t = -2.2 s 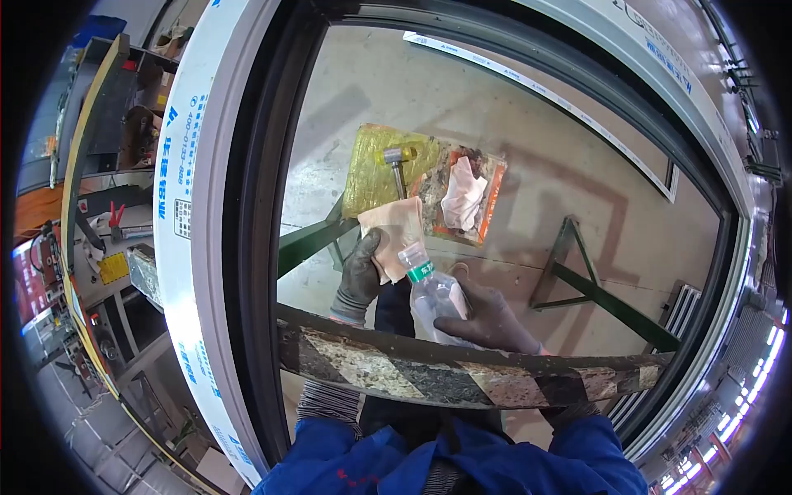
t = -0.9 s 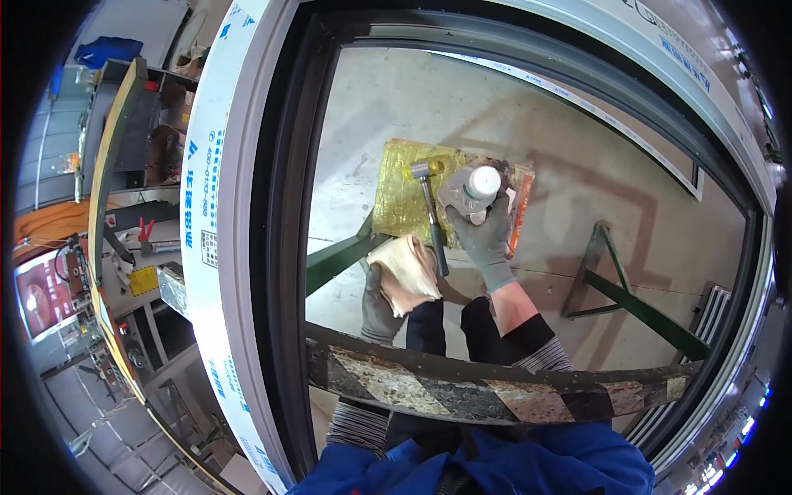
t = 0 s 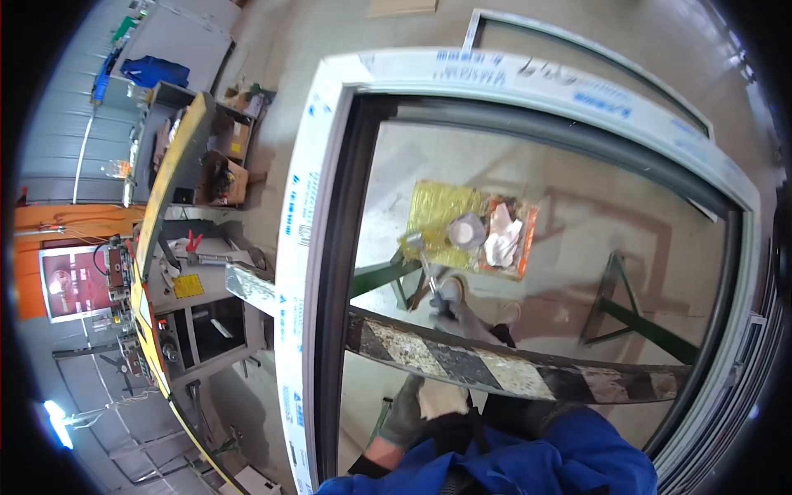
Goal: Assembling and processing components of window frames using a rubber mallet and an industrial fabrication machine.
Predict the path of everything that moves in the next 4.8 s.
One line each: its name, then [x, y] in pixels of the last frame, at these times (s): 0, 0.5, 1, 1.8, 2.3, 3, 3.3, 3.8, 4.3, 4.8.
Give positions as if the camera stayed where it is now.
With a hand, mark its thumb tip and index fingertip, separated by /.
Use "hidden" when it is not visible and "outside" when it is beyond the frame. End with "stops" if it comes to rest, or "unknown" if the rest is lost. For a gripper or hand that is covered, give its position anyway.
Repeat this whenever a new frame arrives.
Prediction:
beige wiping cloth: [443, 398] [263, 260] [366, 69] [360, 124] [368, 87] [423, 136] [424, 158] [436, 215] [413, 136] [364, 132]
yellow-headed rubber mallet: [426, 266] [443, 479] outside outside outside outside outside outside outside outside
left hand: [428, 383]/[434, 371] [228, 258]/[268, 236] [392, 106]/[377, 72] [375, 164]/[356, 124] [393, 138]/[373, 97] [408, 183]/[416, 169] [411, 196]/[410, 175] [408, 197]/[417, 174] [399, 156]/[414, 151] [362, 163]/[356, 121]
right hand: [433, 353]/[433, 355] [517, 460]/[518, 445] [536, 75]/[555, 82] [550, 102]/[568, 108] [553, 103]/[569, 110] [571, 146]/[581, 145] [565, 136]/[576, 134] [570, 143]/[579, 137] stops

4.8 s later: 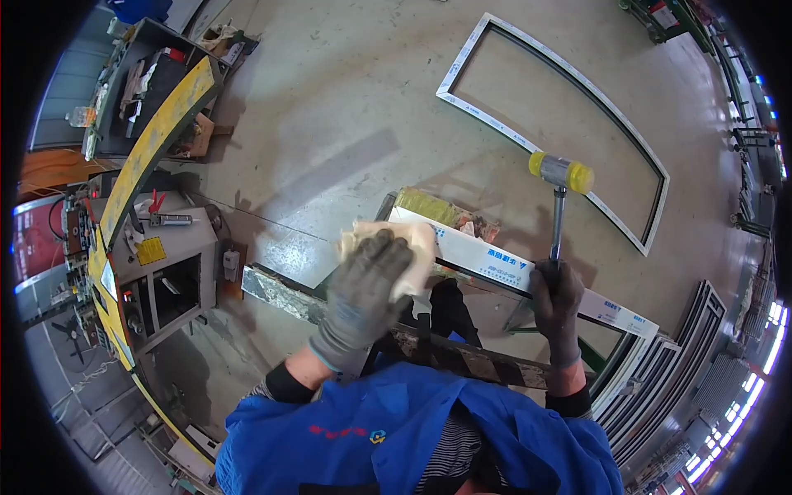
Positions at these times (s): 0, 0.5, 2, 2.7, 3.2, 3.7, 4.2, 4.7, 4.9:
beige wiping cloth: [402, 246] [372, 202] [434, 280] [395, 204] [388, 187] [403, 295] [414, 296] [416, 294] [407, 293]
yellow-headed rubber mallet: [558, 217] [558, 218] [453, 239] [497, 202] [488, 206] [486, 213] [456, 235] [452, 247] [469, 247]
left hand: [397, 272]/[397, 236] [373, 212]/[369, 192] [421, 293]/[407, 277] [410, 256]/[410, 224] [389, 219]/[392, 192] [412, 277]/[405, 230] [414, 296]/[397, 279] [414, 298]/[401, 277] [419, 282]/[411, 239]
right hand: [537, 275]/[542, 274] [536, 277]/[542, 273] [498, 295]/[491, 262] [512, 271]/[511, 238] [510, 272]/[506, 241] [502, 277]/[506, 239] [494, 289]/[490, 255] [495, 306]/[493, 275] [498, 309]/[499, 276]

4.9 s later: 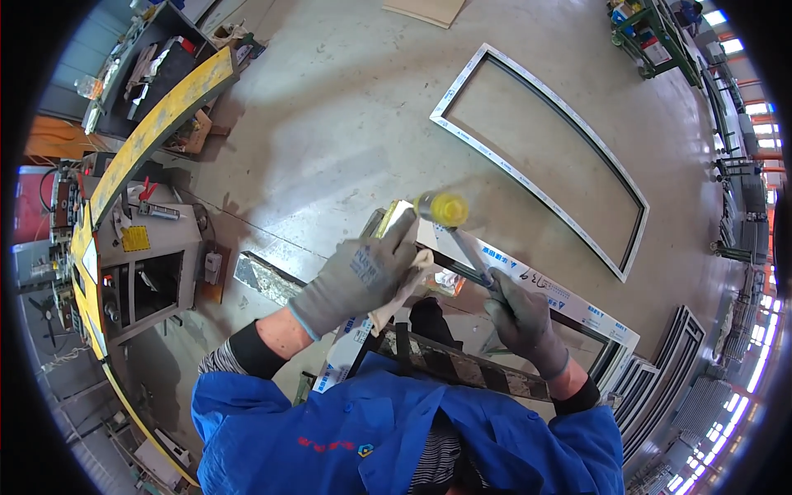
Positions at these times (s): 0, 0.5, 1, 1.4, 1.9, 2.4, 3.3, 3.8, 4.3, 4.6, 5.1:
beige wiping cloth: [406, 285] [398, 308] [391, 249] [402, 197] [359, 235] [392, 286] [387, 270] [492, 299] [628, 330] [633, 329] [627, 334]
yellow-headed rubber mallet: [465, 245] [448, 247] [449, 238] [511, 215] [499, 218] [492, 229] [526, 279] [602, 388] [592, 398] [591, 397] [587, 404]
left hand: [418, 274]/[413, 233] [406, 298]/[392, 276] [377, 252]/[381, 219] [405, 245]/[408, 219] [351, 211]/[350, 203] [395, 271]/[401, 243] [387, 252]/[397, 215] [513, 279]/[504, 262] [617, 338]/[630, 332] [616, 339]/[632, 335] [614, 345]/[628, 342]
right hand: [491, 305]/[492, 273] [482, 304]/[484, 273] [484, 294]/[487, 269] [515, 277]/[522, 249] [508, 279]/[511, 250] [500, 288]/[504, 262] [513, 331]/[520, 324] [574, 411]/[578, 411] [569, 417]/[571, 417] stops

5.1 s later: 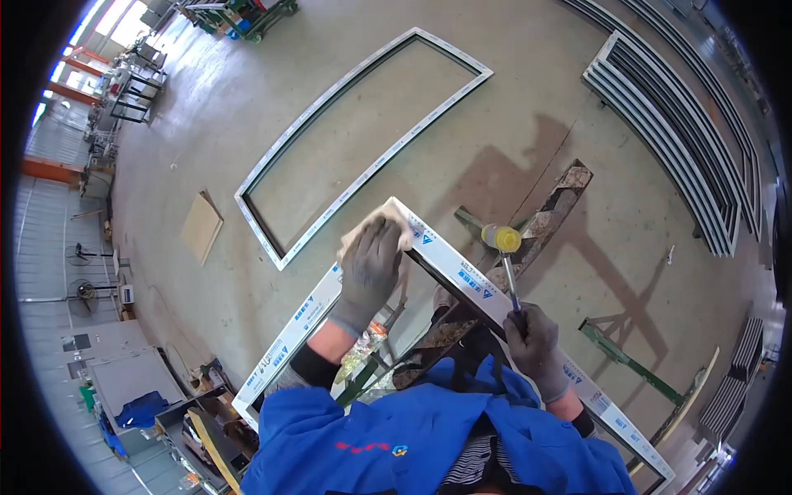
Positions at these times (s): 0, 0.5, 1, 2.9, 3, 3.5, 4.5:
beige wiping cloth: [384, 222] [384, 193] hidden [390, 208] [391, 221] [397, 262] [408, 243]
yellow-headed rubber mallet: [510, 275] [524, 279] [520, 288] [518, 291] [517, 292] [465, 245] [443, 231]
left hand: [400, 243]/[397, 219] [379, 184]/[382, 191] [384, 243]/[394, 241] [399, 236]/[395, 212] [398, 238]/[395, 215] [380, 273]/[385, 253] [396, 256]/[399, 228]
right hand: [510, 320]/[516, 312] [514, 324]/[520, 318] [509, 330]/[517, 325] [509, 335]/[516, 329] [510, 334]/[517, 329] [482, 296]/[483, 270] [463, 283]/[460, 255]

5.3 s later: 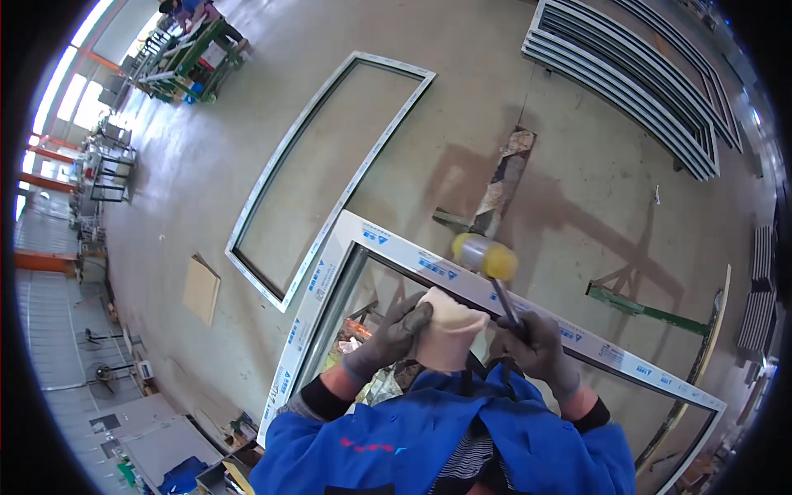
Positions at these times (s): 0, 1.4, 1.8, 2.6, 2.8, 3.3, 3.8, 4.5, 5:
beige wiping cloth: [447, 330] [624, 357] [673, 396] [695, 369] [700, 375] [723, 404] [716, 403] stops
yellow-headed rubber mallet: [497, 288] [641, 409] [651, 461] [709, 436] [713, 425] [705, 429] stops
left hand: [427, 306]/[440, 297] [640, 342]/[632, 334] [691, 385]/[678, 387] [709, 359]/[699, 359] [709, 371]/[707, 360] [724, 401]/[724, 399] [708, 411]/[713, 408] stops
right hand: [501, 338]/[503, 323] [615, 425]/[617, 419] [635, 458]/[631, 460] [701, 437]/[695, 440] [703, 429]/[698, 430] [697, 435]/[692, 439] stops

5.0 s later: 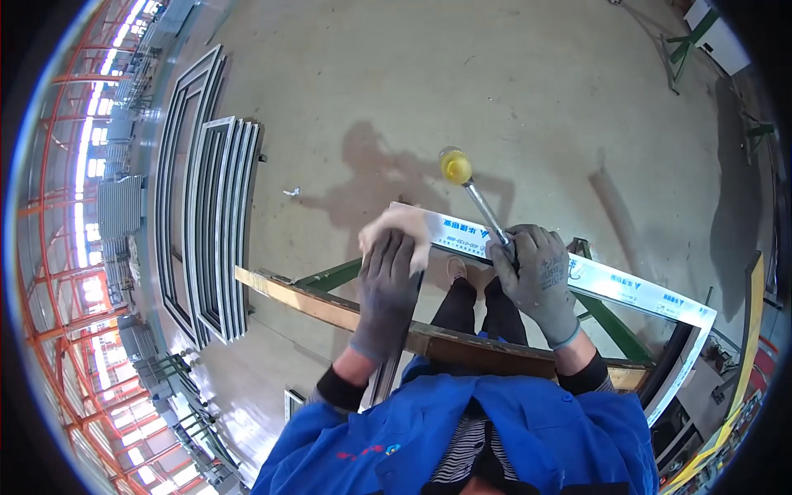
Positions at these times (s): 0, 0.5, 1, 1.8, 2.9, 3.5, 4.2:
beige wiping cloth: [400, 229] [405, 245] [447, 266] [439, 215] [406, 257] [420, 278] [400, 280]
yellow-headed rubber mallet: [480, 204] [497, 209] [521, 209] [524, 219] [519, 216] [459, 239] [449, 248]
left hand: [417, 264]/[409, 235] [422, 277]/[424, 249] [417, 252]/[423, 231] [425, 235]/[439, 230] [397, 256]/[400, 237] [406, 278]/[409, 260] [392, 282]/[395, 260]
right hand: [495, 249]/[511, 244] [505, 250]/[519, 244] [516, 251]/[527, 246] [511, 257]/[524, 251] [512, 259]/[525, 253] [475, 294]/[479, 267] [477, 297]/[475, 267]

